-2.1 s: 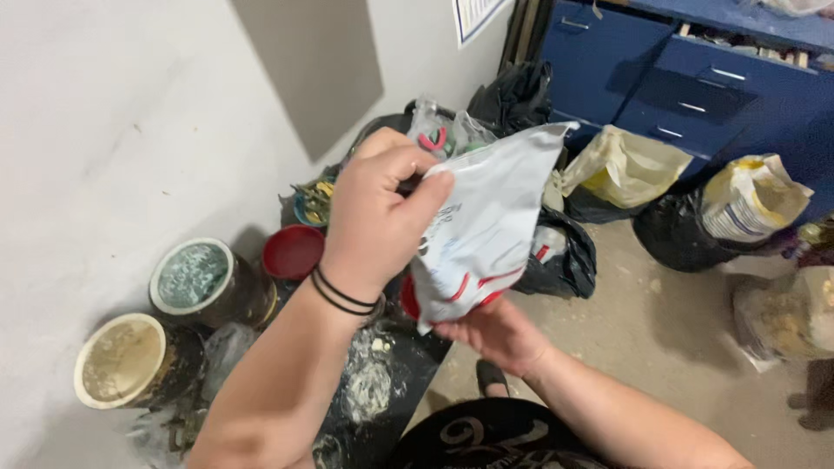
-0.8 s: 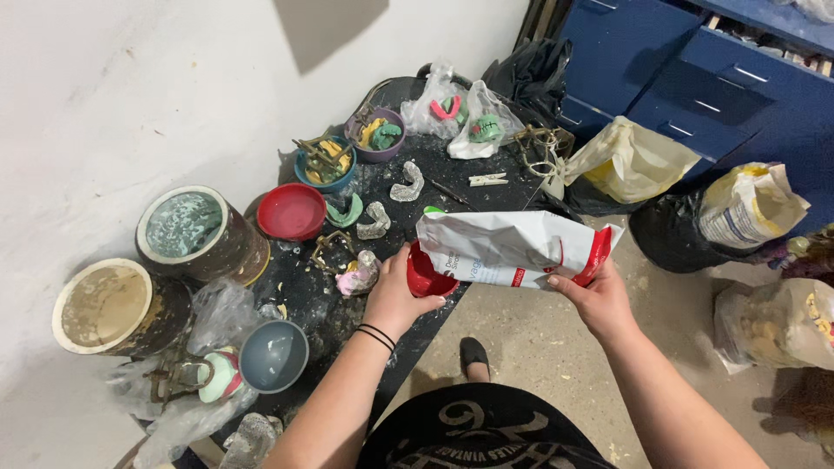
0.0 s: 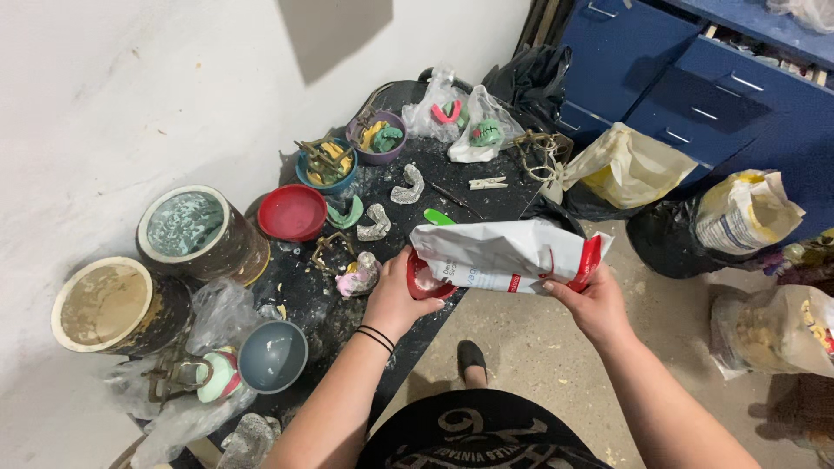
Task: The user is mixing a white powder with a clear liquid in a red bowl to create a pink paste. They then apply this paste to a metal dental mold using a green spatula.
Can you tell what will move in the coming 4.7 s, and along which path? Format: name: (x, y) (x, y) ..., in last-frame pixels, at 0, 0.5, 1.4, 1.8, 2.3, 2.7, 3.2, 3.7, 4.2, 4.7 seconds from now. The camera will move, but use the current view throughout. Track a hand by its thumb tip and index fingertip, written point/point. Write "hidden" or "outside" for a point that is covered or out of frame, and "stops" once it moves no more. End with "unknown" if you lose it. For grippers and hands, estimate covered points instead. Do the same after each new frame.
white and red powder bag: (506, 257) (508, 255) (512, 251) (509, 251) (515, 249) (512, 247) (515, 241) (506, 252) (515, 244) (520, 243)

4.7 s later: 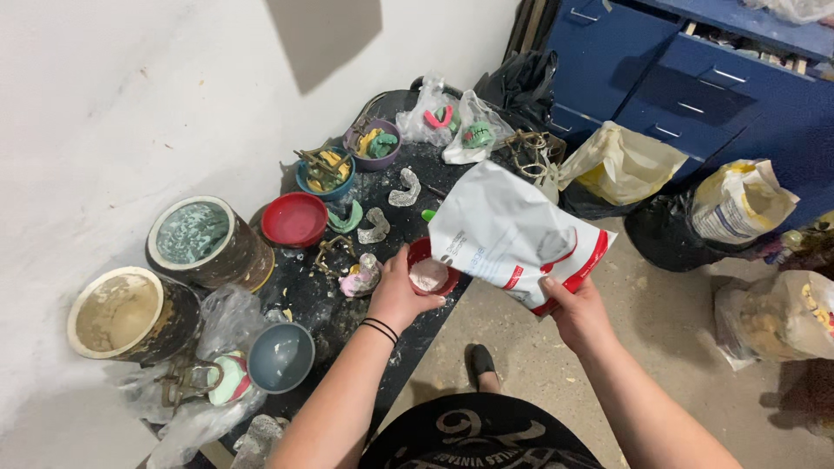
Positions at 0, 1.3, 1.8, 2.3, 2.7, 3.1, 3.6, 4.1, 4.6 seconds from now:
white and red powder bag: (516, 238) (473, 127) (367, 33) (354, 88) (352, 73) (341, 75) stops
red rubber bowl: (430, 270) (433, 267) (433, 267) (433, 267) (433, 269) (418, 275) (353, 299) (332, 308) (336, 298)
red rubber bowl: (294, 220) (294, 220) (294, 220) (294, 220) (294, 220) (294, 220) (294, 220) (293, 218) (314, 191)
left hand: (444, 300)/(404, 246) (477, 63)/(465, 79) outside/(346, 10) (338, 51)/(329, 68) (340, 96)/(341, 59) (383, 271)/(368, 251) (330, 316)/(338, 291) (307, 328)/(322, 302) (310, 320)/(320, 293)
right hand: (544, 276)/(556, 258) (485, 178)/(468, 176) (507, 184)/(500, 188) (500, 238)/(494, 239) (454, 268)/(446, 269) (447, 265)/(437, 275) (352, 228)/(338, 211) (325, 233)/(327, 228) (358, 219)/(365, 206)

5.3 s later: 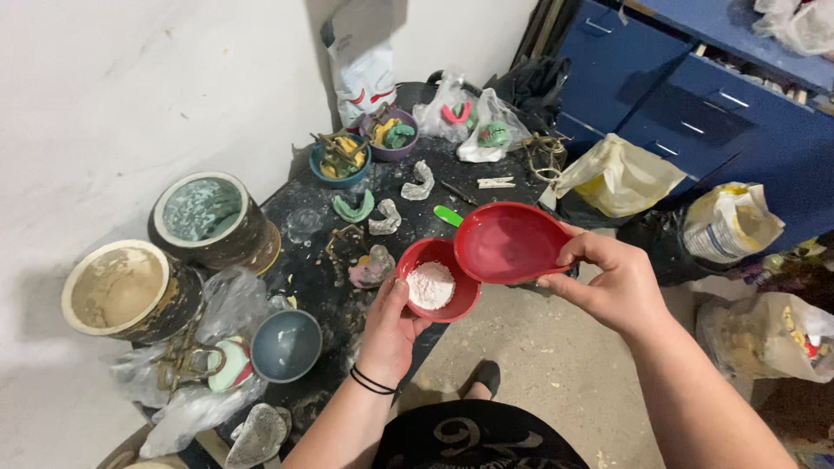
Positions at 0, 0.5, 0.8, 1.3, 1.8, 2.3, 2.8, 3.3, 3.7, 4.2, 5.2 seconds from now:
red rubber bowl: (437, 280) (447, 276) (448, 272) (447, 273) (446, 273) (437, 281) (381, 326) (366, 342) (372, 321) (416, 289) (498, 285)
red rubber bowl: (511, 242) (519, 244) (521, 239) (521, 237) (520, 235) (492, 214) (322, 190) (299, 202) stops
green spatula: (450, 216) (450, 216) (450, 216) (450, 216) (450, 216) (450, 216) (450, 216) (450, 216) (450, 216) (477, 220) (510, 279)
left hand: (403, 274)/(411, 260) (416, 266)/(422, 257) (415, 262)/(422, 253) (413, 265)/(423, 260) (413, 265)/(422, 258) (398, 273)/(419, 270) (341, 335)/(364, 305) (319, 360)/(339, 327) (337, 350)/(349, 308) (383, 302)/(393, 270) (457, 262)/(484, 259)
right hand: (540, 281)/(557, 263) (549, 277)/(563, 261) (550, 272)/(565, 258) (550, 271)/(565, 259) (554, 269)/(568, 258) (529, 247)/(544, 231) (350, 216)/(359, 214) (316, 223)/(329, 221) (377, 202)/(374, 195) (483, 232)/(492, 225) (529, 263)/(530, 275)

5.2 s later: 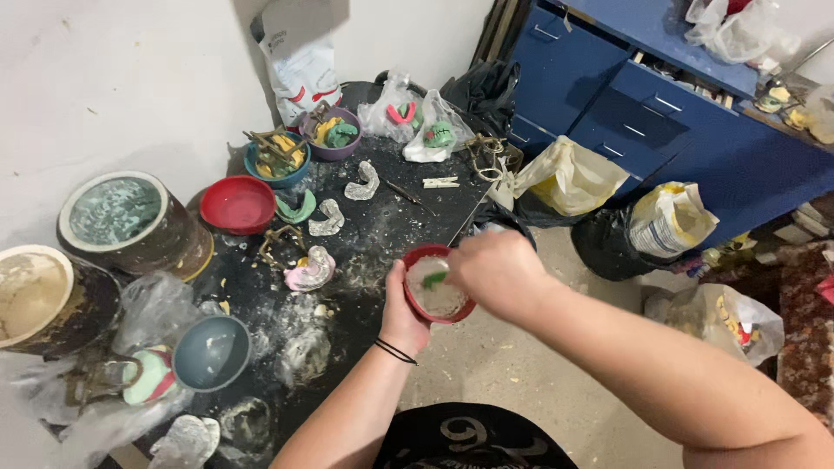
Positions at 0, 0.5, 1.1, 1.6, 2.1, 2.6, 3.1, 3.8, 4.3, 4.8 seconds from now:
red rubber bowl: (437, 284) (451, 286) (438, 283) (419, 278) (409, 280) (414, 282) (417, 284) (398, 271) (404, 271) (435, 273)
green spatula: (440, 278) (575, 303) (485, 252) (425, 245) (382, 264) (374, 261) (403, 245) (423, 265) (424, 266) (431, 226)
left hand: (399, 262)/(427, 259) (412, 267)/(446, 258) (400, 256)/(430, 256) (381, 248)/(409, 249) (379, 248)/(403, 253) (386, 250)/(415, 257) (398, 257)/(415, 258) (375, 251)/(385, 237) (378, 247)/(392, 238) (420, 266)/(428, 240)
right hand: (463, 262)/(464, 273) (494, 260)/(504, 273) (464, 255)/(466, 267) (461, 256)/(472, 272) (437, 277)/(442, 288) (433, 258)/(438, 268) (434, 261)/(452, 256) (441, 284)/(460, 280) (443, 280)/(462, 278) (442, 241)/(442, 234)

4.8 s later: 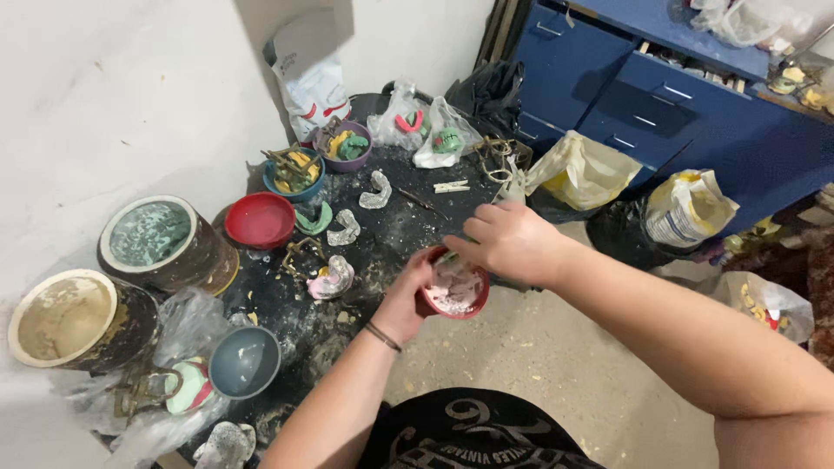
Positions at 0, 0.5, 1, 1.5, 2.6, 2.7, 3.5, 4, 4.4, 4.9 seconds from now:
red rubber bowl: (453, 281) (422, 268) (430, 271) (421, 266) (451, 276) (435, 270) (428, 264) (427, 259) (434, 261) (455, 276)
green spatula: (452, 254) (437, 299) (440, 301) (431, 296) (470, 245) (468, 262) (447, 315) (441, 288) (466, 266) (481, 242)
left hand: (438, 276)/(445, 250) (405, 247)/(403, 235) (420, 255)/(412, 240) (412, 253)/(404, 232) (446, 259)/(428, 246) (438, 262)/(411, 249) (421, 251)/(404, 230) (422, 257)/(406, 226) (427, 250)/(422, 224) (441, 256)/(443, 244)
right hand: (459, 251)/(458, 244) (446, 301)/(447, 319) (453, 331)/(447, 295) (446, 319)/(437, 291) (492, 246)/(482, 235) (481, 274)/(479, 267) (440, 323)/(432, 301) (448, 307)/(439, 286) (476, 277)/(471, 258) (490, 245)/(476, 238)

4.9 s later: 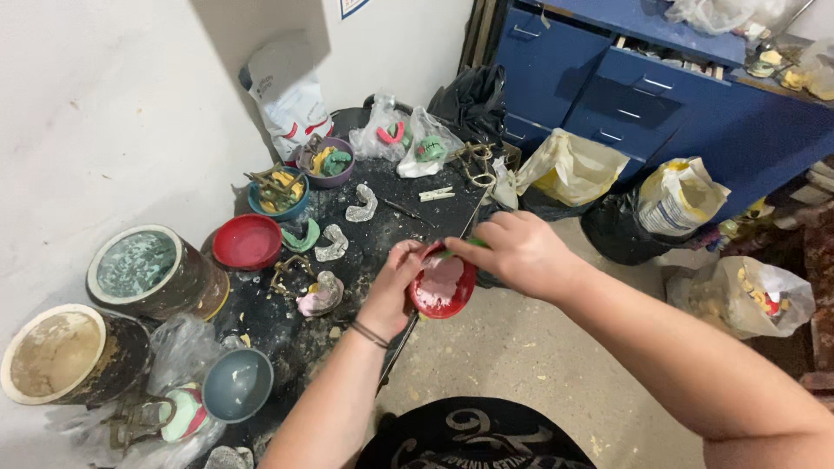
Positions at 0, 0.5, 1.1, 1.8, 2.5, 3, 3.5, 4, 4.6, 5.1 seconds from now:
red rubber bowl: (440, 280) (414, 263) (417, 250) (420, 260) (435, 269) (417, 259) (395, 264) (404, 260) (442, 267) (435, 267)
green spatula: (461, 245) (433, 299) (436, 295) (459, 253) (462, 236) (442, 292) (485, 286) (487, 296) (469, 241) (461, 258)
left hand: (425, 262)/(427, 249) (395, 253)/(384, 239) (403, 242)/(391, 219) (416, 253)/(412, 225) (440, 256)/(420, 241) (393, 252)/(387, 232) (375, 243)/(383, 242) (379, 242)/(385, 237) (435, 279)/(428, 232) (418, 252)/(418, 235)
right hand: (471, 248)/(457, 242) (442, 308)/(428, 309) (441, 313)/(426, 287) (470, 261)/(465, 247) (482, 235)/(471, 224) (452, 297)/(442, 303) (515, 291)/(493, 281) (497, 302)/(498, 314) (492, 237)/(478, 230) (490, 264)/(477, 252)

